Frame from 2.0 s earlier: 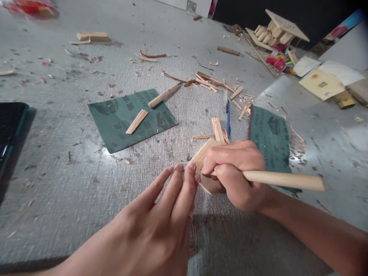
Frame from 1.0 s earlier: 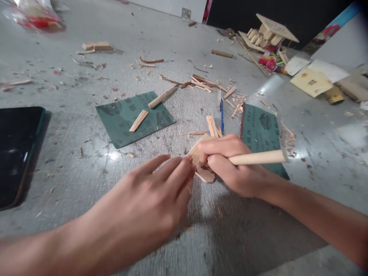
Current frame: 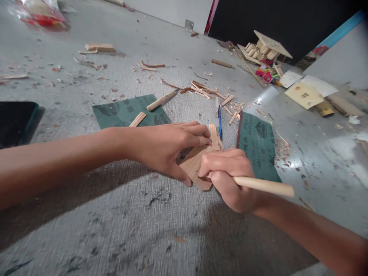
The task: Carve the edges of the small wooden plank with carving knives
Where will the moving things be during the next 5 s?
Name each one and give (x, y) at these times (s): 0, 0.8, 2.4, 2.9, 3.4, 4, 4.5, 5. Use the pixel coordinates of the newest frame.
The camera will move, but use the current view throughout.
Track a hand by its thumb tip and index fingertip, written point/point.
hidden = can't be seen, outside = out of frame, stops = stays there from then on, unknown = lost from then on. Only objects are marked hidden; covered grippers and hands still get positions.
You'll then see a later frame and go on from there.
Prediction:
small wooden plank: (200, 165) (203, 165) (205, 181) (205, 185) (205, 184) (218, 182) (205, 175) (206, 180)
carving knife with pale wooden handle: (251, 183) (302, 191) hidden hidden hidden (245, 169) (222, 166) (260, 170)
left hand: (192, 184)/(215, 156) (187, 179)/(217, 146) (205, 182)/(196, 157) (205, 186)/(195, 159) (203, 186)/(196, 159) (203, 188)/(190, 182) (195, 196)/(184, 161) (179, 177)/(187, 169)
right hand: (209, 169)/(221, 189) (263, 160)/(253, 156) unknown

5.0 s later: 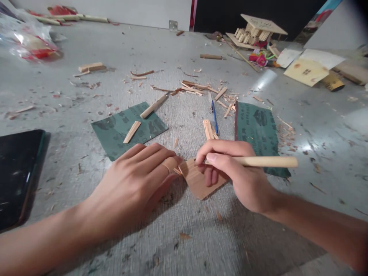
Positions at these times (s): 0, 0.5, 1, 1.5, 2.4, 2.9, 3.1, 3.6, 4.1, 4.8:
carving knife with pale wooden handle: (251, 162) (251, 158) (246, 162) (247, 156) (243, 164) (243, 163) (246, 171) (250, 176) (250, 170) (247, 168)
left hand: (176, 178)/(183, 169) (163, 177)/(181, 178) (175, 195)/(191, 193) (176, 197)/(189, 190) (178, 199)/(190, 189) (176, 198)/(191, 189) (175, 202)/(191, 190) (179, 203)/(187, 190) (180, 203)/(190, 189) (180, 205)/(188, 192)
right hand: (207, 153)/(200, 170) (207, 158)/(205, 174) (206, 159)/(207, 180) (206, 151)/(205, 175) (204, 161)/(207, 182) (202, 160)/(212, 181) (203, 162)/(216, 184) (204, 165)/(218, 186) (207, 165)/(213, 186) (207, 163)/(210, 185)

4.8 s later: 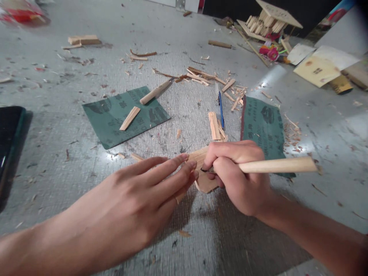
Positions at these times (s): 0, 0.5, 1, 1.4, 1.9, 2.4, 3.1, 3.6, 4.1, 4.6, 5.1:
carving knife with pale wooden handle: (261, 166) (259, 167) (257, 166) (258, 170) (258, 171) (260, 172) (261, 174) (261, 174) (260, 173) (263, 179) (268, 194)
left hand: (183, 202)/(191, 188) (181, 202)/(191, 187) (182, 199)/(193, 185) (182, 200)/(193, 185) (177, 205)/(190, 188) stops
right hand: (214, 158)/(217, 182) (214, 157)/(214, 179) (214, 157)/(212, 178) (213, 158)/(217, 180) (214, 158)/(218, 182) (212, 158)/(219, 183) (213, 160)/(220, 184) (212, 162)/(220, 186) (213, 161)/(224, 185) (213, 164)/(224, 187) (214, 169)/(225, 192)

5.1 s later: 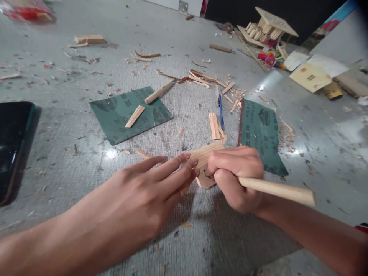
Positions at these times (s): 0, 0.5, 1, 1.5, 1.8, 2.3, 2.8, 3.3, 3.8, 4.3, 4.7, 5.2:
small wooden plank: (206, 164) (206, 163) (214, 167) (207, 171) (202, 178) (200, 180) stops
carving knife with pale wooden handle: (262, 186) (264, 187) (310, 150) (306, 164) (273, 177) (264, 182) (261, 186) (258, 182) (258, 181) (258, 183) (261, 187) (270, 191)
left hand: (180, 197)/(192, 182) (178, 197)/(189, 183) (186, 186)/(201, 178) (202, 190)/(220, 149) (208, 210)/(206, 162) (202, 207)/(201, 161) (201, 206)/(201, 163) (201, 209)/(202, 164) (201, 208)/(200, 163) stops
right hand: (215, 165)/(224, 185) (216, 166)/(225, 189) (248, 127)/(235, 135) (273, 143)/(240, 178) (237, 172)/(224, 189) (228, 178)/(224, 201) (231, 185)/(236, 208) (226, 187)/(237, 206) (226, 186)/(235, 205) (225, 186)/(233, 206) (227, 189)/(243, 206) (233, 192)/(256, 208)

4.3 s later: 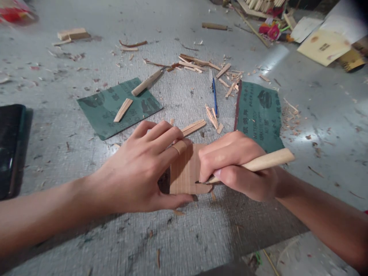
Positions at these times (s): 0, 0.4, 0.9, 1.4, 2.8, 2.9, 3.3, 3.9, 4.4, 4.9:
small wooden plank: (189, 169) (190, 169) (189, 169) (189, 169) (194, 181) stops
carving knife with pale wooden handle: (246, 167) (248, 171) (258, 176) (280, 134) (247, 144) (245, 146) (237, 149) (206, 125) (253, 151) (327, 57)
left hand: (191, 197)/(190, 152) (192, 196)/(191, 152) (191, 194)/(192, 152) (191, 195)/(191, 149) (194, 202)/(189, 173) (194, 202)/(189, 172) (195, 201)/(190, 171) (192, 200)/(187, 169) (193, 202)/(186, 166) (189, 203)/(186, 175)
right hand: (210, 173)/(220, 192) (212, 175)/(230, 192) (218, 179)/(243, 194) (245, 113)/(225, 142) (236, 130)/(232, 157) (234, 133)/(232, 163) (219, 132)/(234, 166) (194, 127)/(225, 147) (247, 135)/(235, 159) (287, 65)/(272, 80)

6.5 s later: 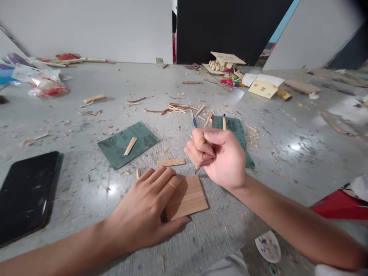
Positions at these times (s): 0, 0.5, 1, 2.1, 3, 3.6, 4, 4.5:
carving knife with darker wooden handle: (204, 151) (203, 154) (201, 154) (191, 151) (183, 152) (207, 156) (190, 152) (197, 152)
right hand: (203, 134)/(217, 153) (209, 132)/(220, 151) (209, 131)/(220, 151) (180, 126)/(196, 140) (169, 126)/(186, 141) (211, 127)/(221, 146) (178, 127)/(194, 145) (190, 123)/(203, 138)

